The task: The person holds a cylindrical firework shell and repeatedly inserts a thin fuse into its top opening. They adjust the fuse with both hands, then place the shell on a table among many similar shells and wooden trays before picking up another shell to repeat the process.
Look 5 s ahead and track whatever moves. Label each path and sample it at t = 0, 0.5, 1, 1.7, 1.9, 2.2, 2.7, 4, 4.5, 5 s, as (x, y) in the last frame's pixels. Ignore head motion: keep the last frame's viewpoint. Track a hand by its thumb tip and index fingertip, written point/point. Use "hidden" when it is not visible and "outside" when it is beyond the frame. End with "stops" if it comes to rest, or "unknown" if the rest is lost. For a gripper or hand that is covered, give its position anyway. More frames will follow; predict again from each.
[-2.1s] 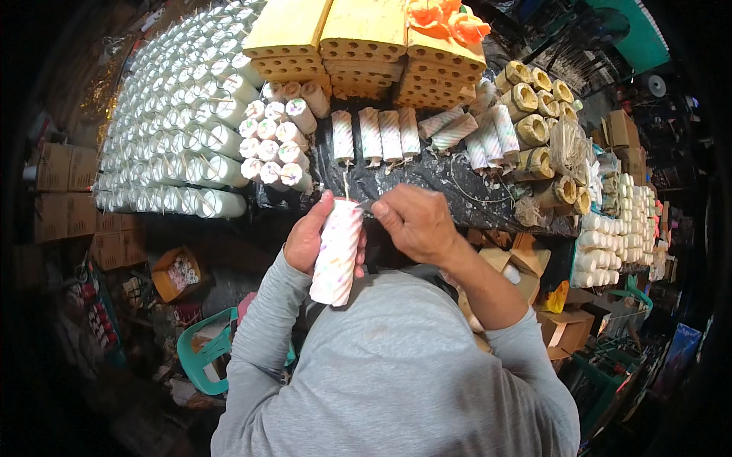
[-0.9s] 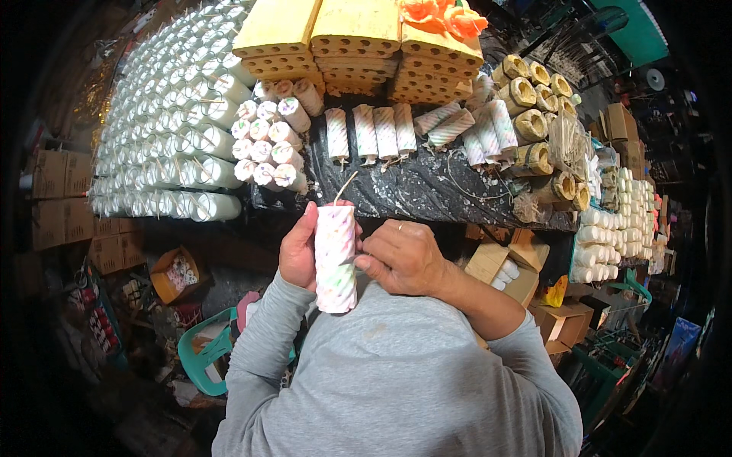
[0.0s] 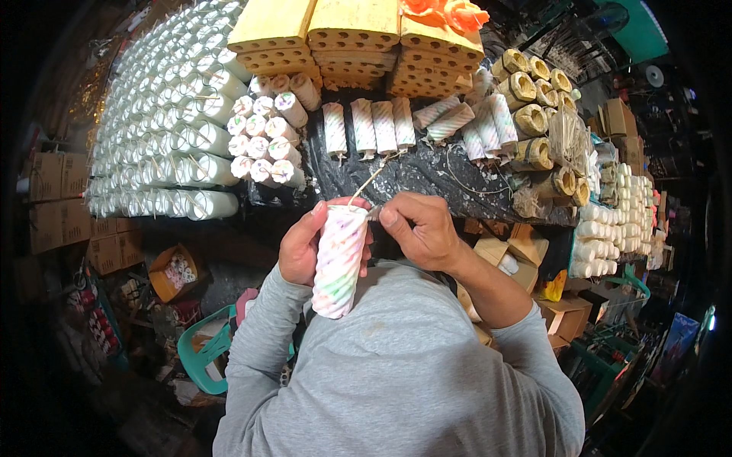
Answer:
pastel spiral candle: (340, 262) (339, 260) (330, 258) (329, 251) (328, 248) (328, 246) (325, 245) (304, 235) (326, 215) (312, 196)
small metal blade: (373, 214) (365, 212) (354, 243) (354, 261) (351, 253) (350, 267) hidden (362, 231) (396, 241) (329, 142)
left hand: (311, 197)/(363, 202) (309, 204)/(356, 202) (295, 201)/(345, 199) (297, 191)/(345, 194) (294, 190)/(343, 195) (297, 192)/(347, 196) (296, 194)/(342, 199) (288, 206)/(309, 197) (339, 222)/(322, 203) (321, 209)/(310, 186)
right hand: (379, 218)/(385, 223) (366, 216)/(367, 226) (354, 247)/(377, 242) (355, 266)/(377, 255) (351, 260)/(373, 252) (352, 274)/(373, 260) (350, 285)/(371, 272) (346, 274)/(353, 244) (365, 211)/(365, 215) (325, 149)/(348, 141)

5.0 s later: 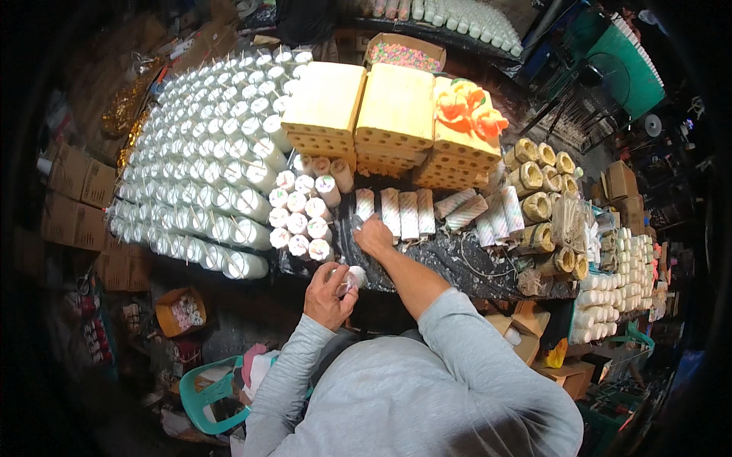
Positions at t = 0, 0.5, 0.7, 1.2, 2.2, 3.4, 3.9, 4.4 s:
pastel spiral candle: (351, 279) (359, 234) (362, 218) (368, 183) stops
pastel spiral candle: (365, 207) (418, 268) (429, 282) (417, 295) (394, 317) (401, 318) (395, 310) (396, 313)
small metal blade: (357, 223) (431, 315) (440, 329) (427, 323) (386, 304) (411, 287) stops
left hand: (352, 287)/(344, 267) (372, 194)/(373, 182) (367, 184)/(367, 178) (391, 289)/(407, 275) (369, 279)/(401, 297) (374, 288)/(397, 303) (366, 282)/(395, 302) (366, 282)/(395, 306)
right hand: (353, 229)/(373, 223) (418, 285)/(420, 291) (419, 301)/(423, 302) (405, 304)/(415, 301) (394, 308)/(405, 308) (420, 292)/(420, 289) (415, 284)/(415, 282) (414, 290)/(419, 285)

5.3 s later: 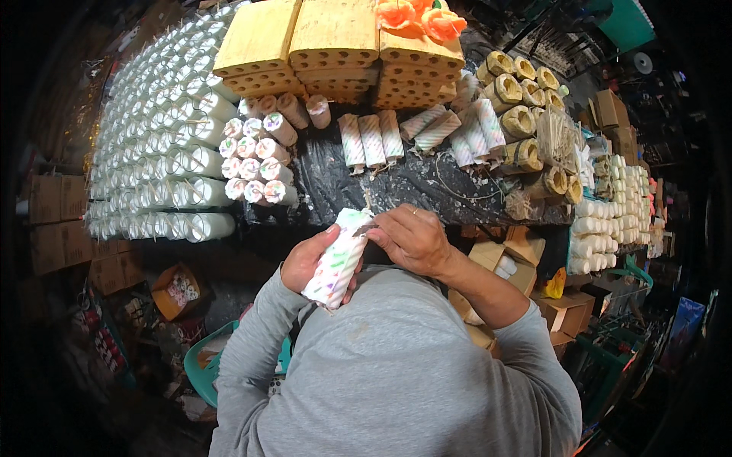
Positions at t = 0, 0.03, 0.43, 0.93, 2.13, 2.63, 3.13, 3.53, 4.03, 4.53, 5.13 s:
small metal blade: (365, 228) (365, 229) (365, 225) (365, 234) (354, 249) (352, 249) (354, 255) (351, 255) (348, 256) (347, 258) (343, 263)
right hand: (368, 233)/(379, 222) (368, 235)/(380, 224) (368, 231)/(380, 222) (371, 244)/(378, 238) (360, 257)/(365, 255) (357, 257)/(367, 246) (359, 260)/(370, 259) (356, 261)/(361, 260) (354, 263)/(360, 260) (352, 264)/(360, 252) (349, 269)/(354, 268)

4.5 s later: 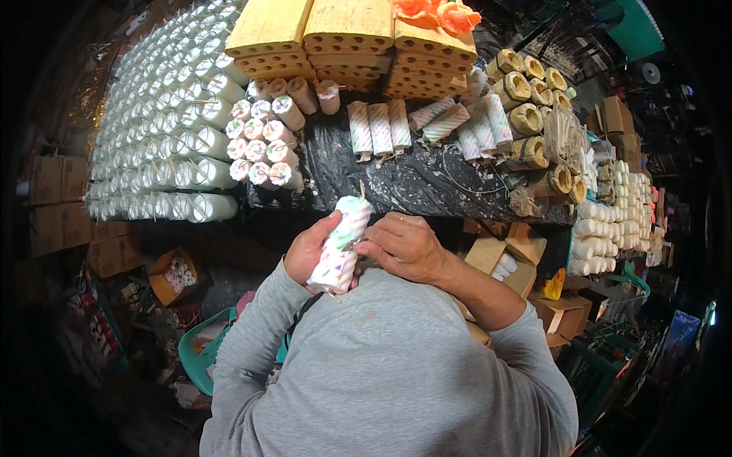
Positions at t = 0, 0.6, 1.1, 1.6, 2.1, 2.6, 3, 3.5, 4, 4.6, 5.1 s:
pastel spiral candle: (341, 244) (338, 242) (337, 243) (338, 244) (336, 244) (335, 245) (335, 244) (321, 230) (336, 251) (336, 256) (327, 254)
small metal blade: (352, 246) (348, 250) (345, 252) (345, 254) (343, 261) (342, 261) (343, 274) (384, 220) (361, 216) (358, 222) (381, 207)
left hand: (330, 209)/(363, 235) (328, 210)/(361, 234) (326, 209)/(360, 232) (326, 212)/(361, 226) (326, 211)/(360, 229) (322, 212)/(358, 223) (320, 210)/(351, 216) (326, 231)/(328, 193) (347, 253)/(351, 216) (350, 259)/(355, 217) (311, 231)/(346, 209)
right hand: (358, 252)/(366, 240) (354, 257)/(359, 257) (351, 258)/(353, 256) (351, 262)/(360, 253) (351, 267)/(353, 270) (348, 268)/(354, 259) (351, 282)/(359, 278) (392, 225)/(400, 221) (371, 221)/(387, 215) (368, 225)/(383, 219) (385, 214)/(385, 213)

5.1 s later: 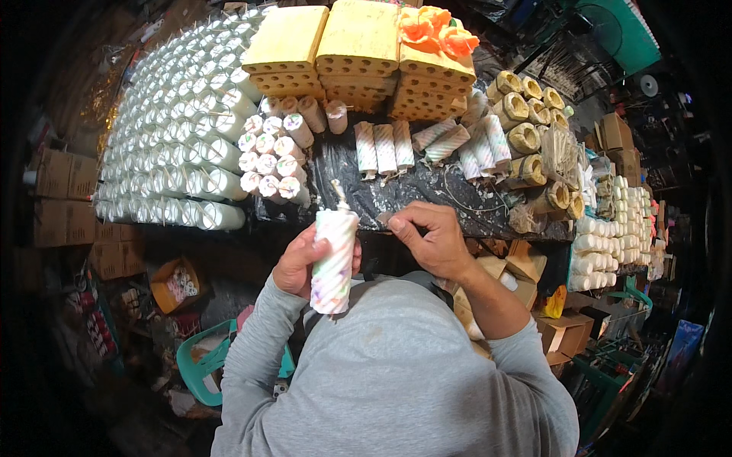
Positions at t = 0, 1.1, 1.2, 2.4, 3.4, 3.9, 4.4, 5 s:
pastel spiral candle: (333, 262) (336, 279) (337, 278) (338, 269) stops
small metal blade: (384, 218) (369, 237) (369, 237) (369, 229) (370, 227) (367, 236) (368, 239) (364, 241)
left hand: (318, 238)/(352, 220) (329, 245)/(364, 248) (329, 241)/(365, 246) (333, 228)/(370, 242) stops
right hand: (388, 224)/(389, 225) (376, 240)/(372, 235) (375, 242)/(370, 236) (374, 235)/(379, 222) (376, 231)/(384, 223) (375, 241)/(380, 236) (373, 244)/(378, 243) (369, 247)/(376, 236)

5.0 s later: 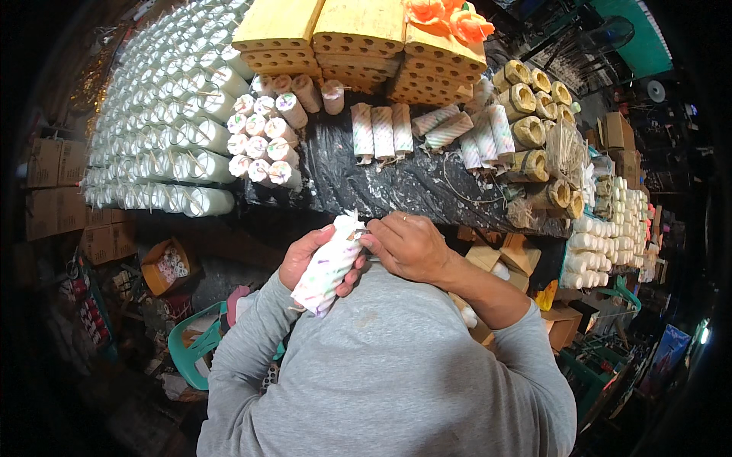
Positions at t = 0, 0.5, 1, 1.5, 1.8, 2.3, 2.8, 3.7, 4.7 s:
small metal blade: (358, 235) (352, 234) (349, 237) (352, 246) (347, 243) (345, 245) (348, 247) (338, 249) (337, 265)
left hand: (324, 222)/(362, 238) (319, 220)/(358, 237) (317, 220)/(355, 236) (319, 223)/(357, 236) (316, 220)/(354, 226) (317, 221)/(352, 226) (319, 218)/(354, 228) (314, 215)/(347, 218) (316, 221)/(345, 221)
right hand: (364, 242)/(370, 231) (357, 243)/(371, 243) (357, 244)/(365, 233) (357, 253)/(364, 253) (352, 249)/(359, 246) (349, 253)/(366, 248) (353, 253)/(360, 258) (345, 256)/(359, 251) (343, 275)/(354, 267)

